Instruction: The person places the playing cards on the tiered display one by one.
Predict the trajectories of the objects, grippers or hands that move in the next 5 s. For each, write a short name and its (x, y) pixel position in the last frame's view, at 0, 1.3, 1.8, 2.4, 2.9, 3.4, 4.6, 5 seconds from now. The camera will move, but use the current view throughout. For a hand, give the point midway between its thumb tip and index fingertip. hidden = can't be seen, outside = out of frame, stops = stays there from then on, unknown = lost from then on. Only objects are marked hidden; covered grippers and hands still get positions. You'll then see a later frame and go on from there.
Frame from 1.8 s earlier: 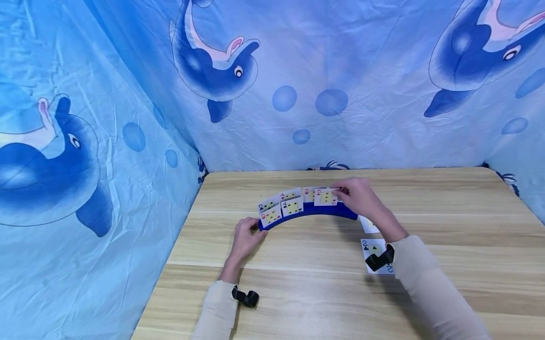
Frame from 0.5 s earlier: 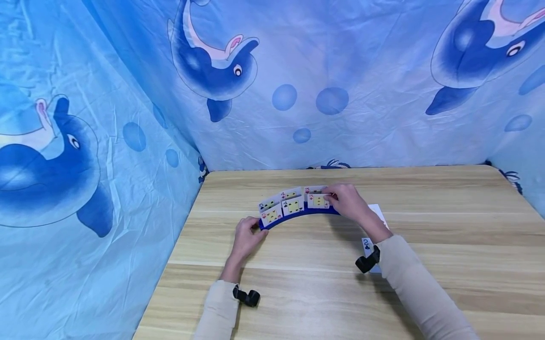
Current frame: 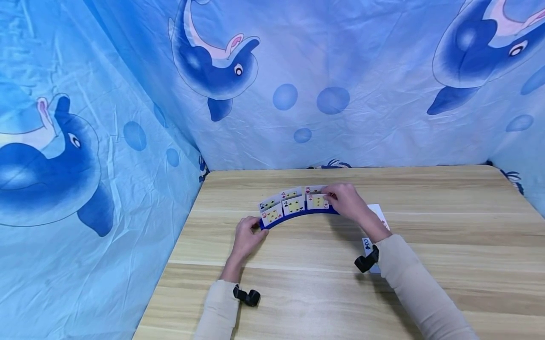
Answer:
right hand: (319, 196) (350, 190) (366, 199) (371, 212) (368, 222) stops

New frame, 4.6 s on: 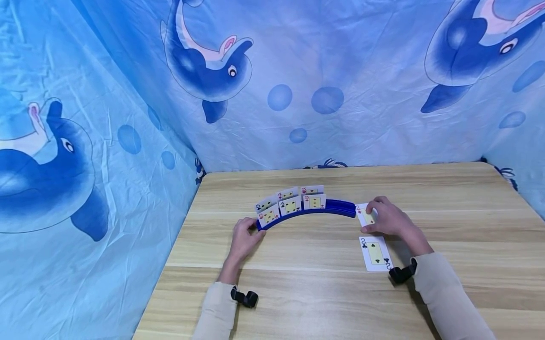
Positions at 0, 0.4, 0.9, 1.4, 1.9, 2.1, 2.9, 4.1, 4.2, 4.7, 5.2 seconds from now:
two of diamonds playing card: (369, 216) (369, 216) (369, 216) (370, 215) (372, 214) (378, 216) (383, 215) (354, 194) (352, 193) (342, 191) (342, 194)
right hand: (361, 224) (361, 224) (361, 223) (362, 215) (367, 211) (375, 211) (383, 212) (357, 188) (355, 186) (346, 184) (344, 187)

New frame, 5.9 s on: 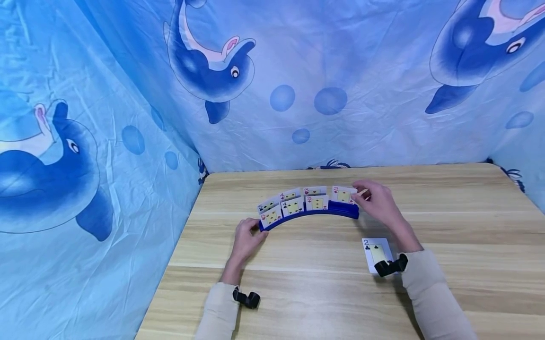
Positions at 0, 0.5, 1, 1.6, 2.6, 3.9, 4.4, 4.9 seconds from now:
right hand: (350, 190) (365, 201) (366, 233) (373, 258) (371, 266) (369, 255) (371, 255) (380, 246)

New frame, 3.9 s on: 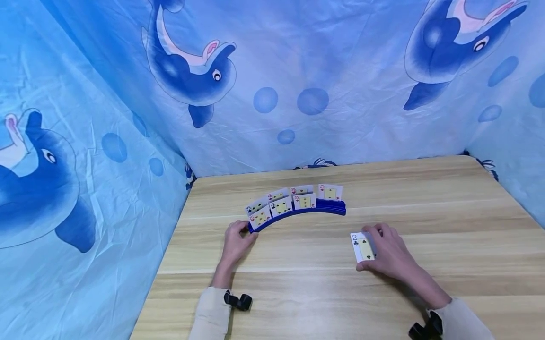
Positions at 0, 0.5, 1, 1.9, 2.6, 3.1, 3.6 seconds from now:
two of clubs playing card: (366, 248) (368, 248) (372, 248) (381, 234) (374, 211) (356, 199) (338, 196)
right hand: (356, 250) (359, 249) (366, 241) (387, 229) (380, 205) (363, 194) (344, 191)

